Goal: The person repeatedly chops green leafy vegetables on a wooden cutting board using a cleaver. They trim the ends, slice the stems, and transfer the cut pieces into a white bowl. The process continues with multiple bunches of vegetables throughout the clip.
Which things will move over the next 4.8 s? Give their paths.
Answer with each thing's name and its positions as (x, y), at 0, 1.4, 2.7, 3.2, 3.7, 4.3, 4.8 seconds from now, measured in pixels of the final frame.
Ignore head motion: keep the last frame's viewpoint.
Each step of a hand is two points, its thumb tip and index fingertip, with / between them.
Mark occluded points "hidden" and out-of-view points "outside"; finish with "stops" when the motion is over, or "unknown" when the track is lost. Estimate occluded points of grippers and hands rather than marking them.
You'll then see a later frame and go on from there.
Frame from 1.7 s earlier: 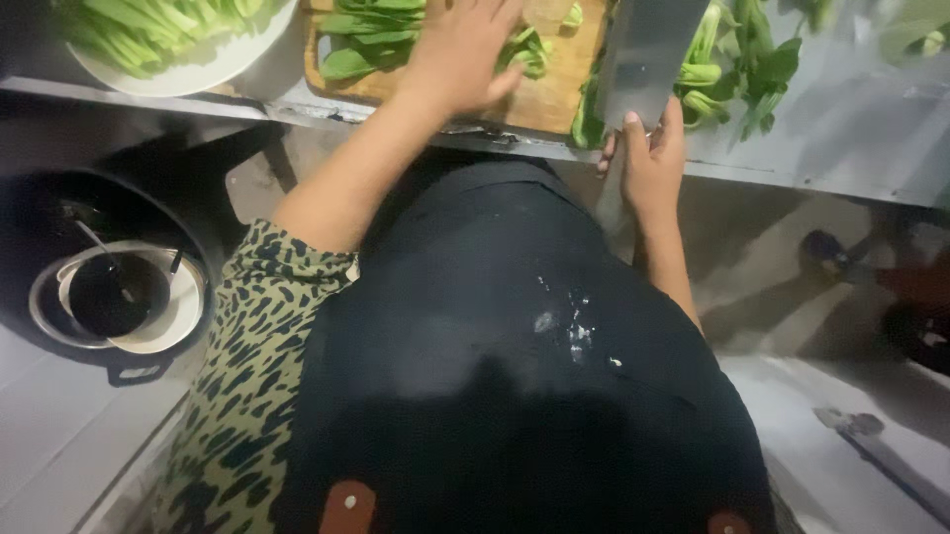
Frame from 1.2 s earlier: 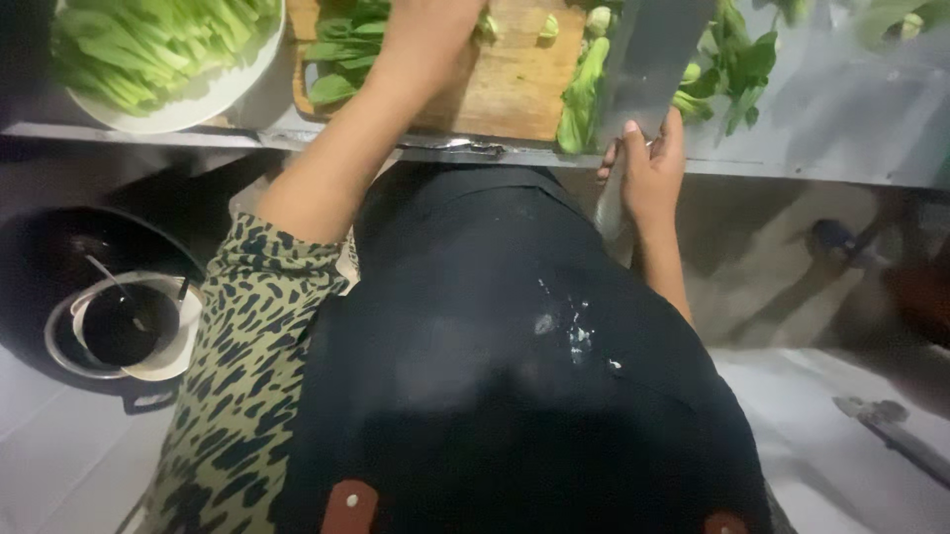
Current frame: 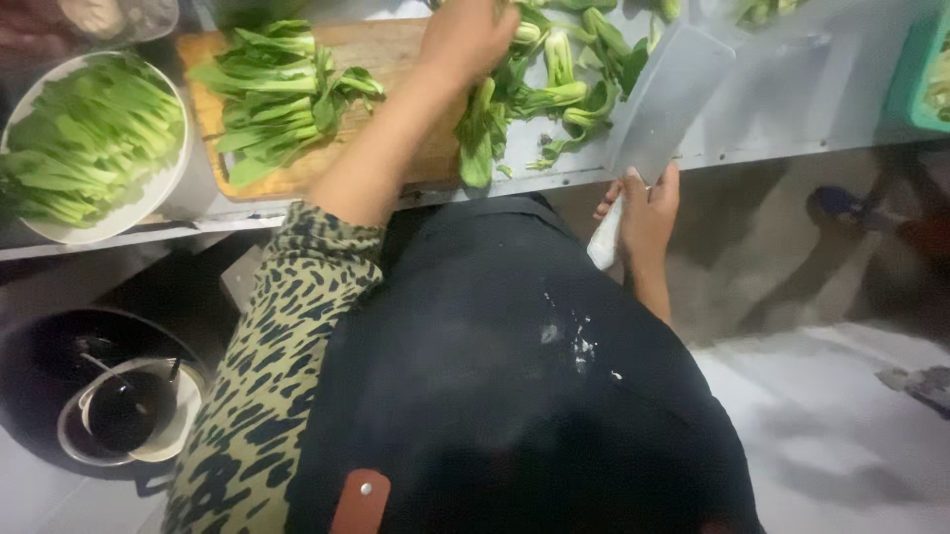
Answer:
cleaver with white handle: (658, 126) (731, 187) (760, 87) (602, 93) (574, 107) (558, 86) (630, 89)
bok choy head: hidden (769, 47) hidden (558, 114) (552, 127) (545, 142) (503, 88)
left hand: (508, 21)/(501, 10) (779, 49)/(789, 31) outside (569, 119)/(551, 113) (548, 141)/(547, 129) (544, 154)/(540, 119) (488, 82)/(490, 63)
right hand: (628, 170)/(638, 157) (700, 217)/(705, 211) (747, 141)/(748, 129) (631, 147)/(634, 118) (596, 167)/(611, 131) (571, 121)/(590, 75) (626, 147)/(627, 129)

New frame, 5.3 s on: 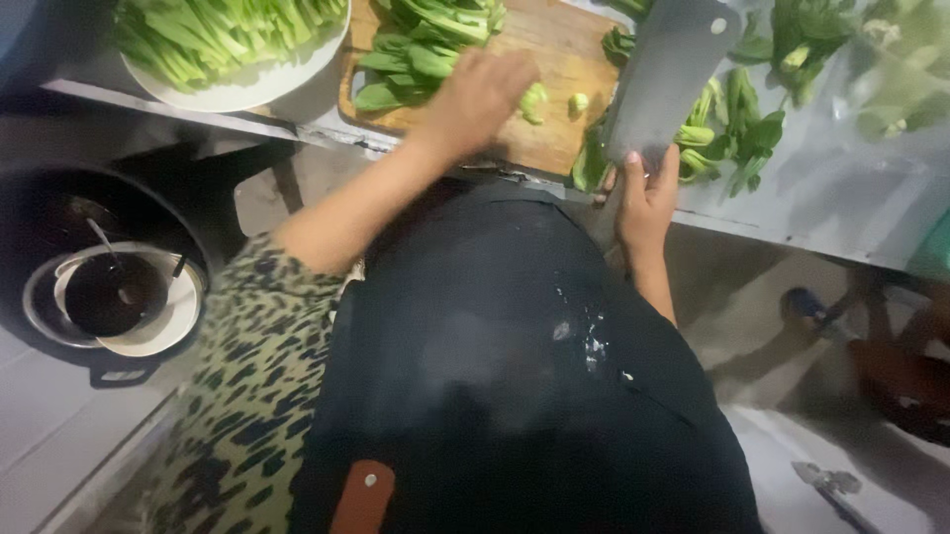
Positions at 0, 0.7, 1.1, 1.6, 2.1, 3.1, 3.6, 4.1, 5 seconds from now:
cleaver with white handle: (661, 101) (652, 105) (659, 124) (622, 102) (623, 33) (600, 28) stops
bunch of sliced bok choy: (419, 52) (419, 52) (425, 42) (435, 28) (420, 29) (396, 26) (387, 20) (408, 24) (399, 25)
right hand: (631, 153)/(641, 140) (620, 164)/(632, 140) (622, 180)/(632, 164) (598, 163)/(610, 147) (632, 67)/(651, 20) outside (458, 41)/outside (519, 89)/(533, 66) (512, 26)/(523, 11)

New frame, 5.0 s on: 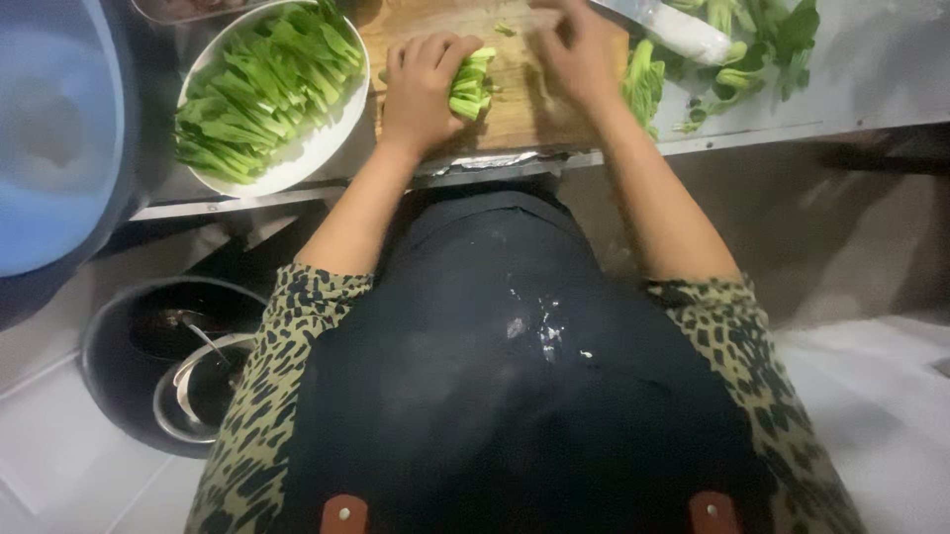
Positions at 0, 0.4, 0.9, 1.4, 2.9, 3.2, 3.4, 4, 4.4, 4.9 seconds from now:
cleaver with white handle: (641, 9) (641, 9) (641, 9) (641, 9) (641, 9) (641, 9) (641, 9) outside outside (591, 8)
bunch of sliced bok choy: (453, 82) (451, 76) (448, 66) (462, 78) (413, 63) stops
bok choy head: (643, 86) (643, 86) (643, 86) (643, 86) (643, 86) (643, 86) (643, 86) (570, 41) (547, 38) (541, 49)
left hand: (482, 98)/(475, 42) (474, 99)/(470, 41) (468, 82)/(446, 33) (486, 111)/(474, 40) outside outside outside (554, 10)/(547, 0) (549, 47)/(532, 21) (543, 69)/(533, 44)
right hand: (541, 26)/(548, 7) (521, 112)/(528, 93) (500, 102)/(505, 77) (568, 83)/(572, 58) outside outside (692, 28)/outside outside (677, 29)/outside (618, 66)/(622, 33)

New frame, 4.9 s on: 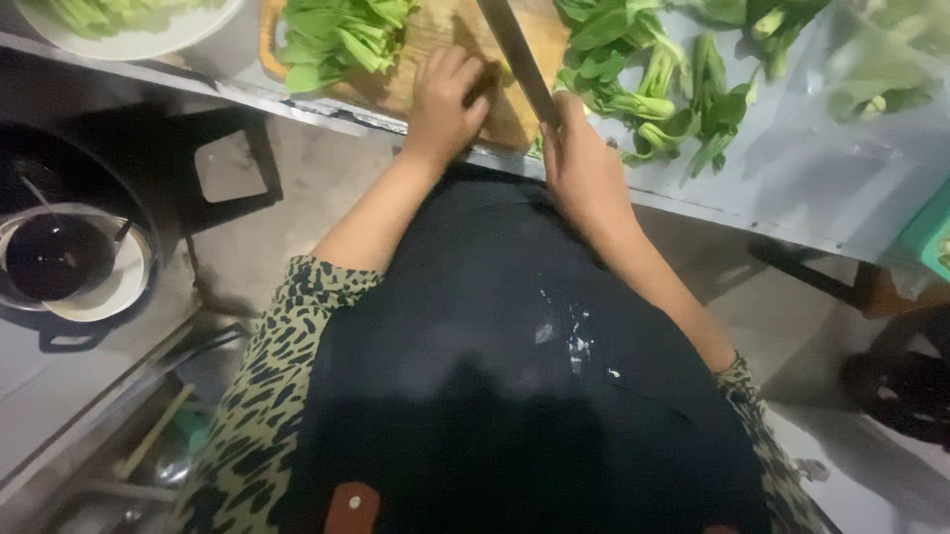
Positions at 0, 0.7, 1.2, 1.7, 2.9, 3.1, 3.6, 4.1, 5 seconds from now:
cleaver with white handle: (522, 67) (488, 29) (519, 39) (535, 64) (747, 135) (734, 112) (610, 65) (566, 59) (620, 93)
bok choy head: (484, 77) (477, 78) (477, 79) outside hidden hidden hidden hidden hidden
slender bok choy stalk: hidden hidden hidden hidden (639, 18) (604, 30) (524, 92) (519, 107) hidden
left hand: (484, 96)/(482, 67) (487, 101)/(480, 65) (476, 94)/(479, 70) outside (647, 24)/(626, 9) (614, 37)/(607, 20) (525, 99)/(510, 86) (530, 103)/(519, 67) unknown
right hand: (547, 127)/(559, 97) (519, 93)/(533, 65) (541, 99)/(552, 84) (550, 113)/(559, 98) (670, 177)/(682, 168) (665, 163)/(677, 150) (607, 126)/(618, 106) (576, 124)/(590, 110) (608, 157)/(619, 143)

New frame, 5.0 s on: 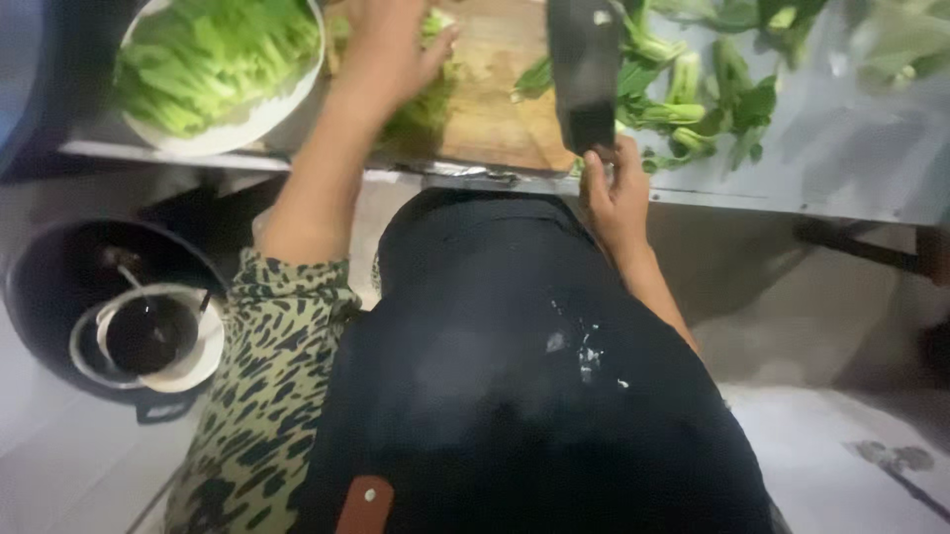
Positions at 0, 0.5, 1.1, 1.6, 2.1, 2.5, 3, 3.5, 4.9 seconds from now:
cleaver with white handle: (586, 89) (654, 116) (535, 90) (540, 73) (517, 51) (552, 81) (696, 134) (701, 109) (622, 29)
slender bok choy stalk: (540, 74) (597, 27) outside (488, 79) (483, 90) outside hidden hidden hidden
bok choy head: (647, 37) (647, 37) (647, 37) (647, 37) (647, 37) (647, 37) (634, 46) hidden (598, 93)
right hand: (594, 152)/(603, 137) (632, 175)/(647, 159) (556, 145)/(568, 123) (565, 133)/(575, 113) (542, 111)/(553, 91) (556, 134)/(570, 121) (643, 181)/(652, 180) (663, 170)/(669, 159) (623, 85)/(643, 59)

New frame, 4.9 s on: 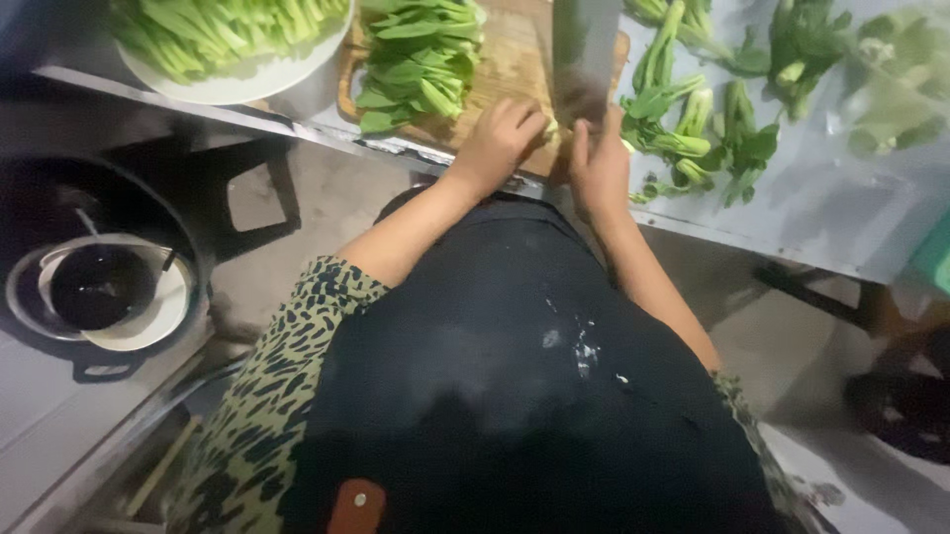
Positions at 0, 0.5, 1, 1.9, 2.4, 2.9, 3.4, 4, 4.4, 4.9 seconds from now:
cleaver with white handle: (585, 71) (568, 120) (562, 144) (669, 125) (596, 89) (566, 84) (546, 67) (600, 80) (601, 88) (583, 107)
long bok choy head: (658, 53) (658, 53) (658, 53) (707, 16) (563, 113) (555, 101) (544, 103) (532, 114) outside hidden
right hand: (579, 124)/(601, 103) (561, 178)/(574, 166) (564, 198)/(581, 185) (651, 186)/(662, 174) (605, 148)/(620, 131) (583, 157)/(597, 138) (569, 148)/(580, 125) (597, 140)/(610, 131) (595, 147)/(609, 141) (584, 160)/(604, 156)

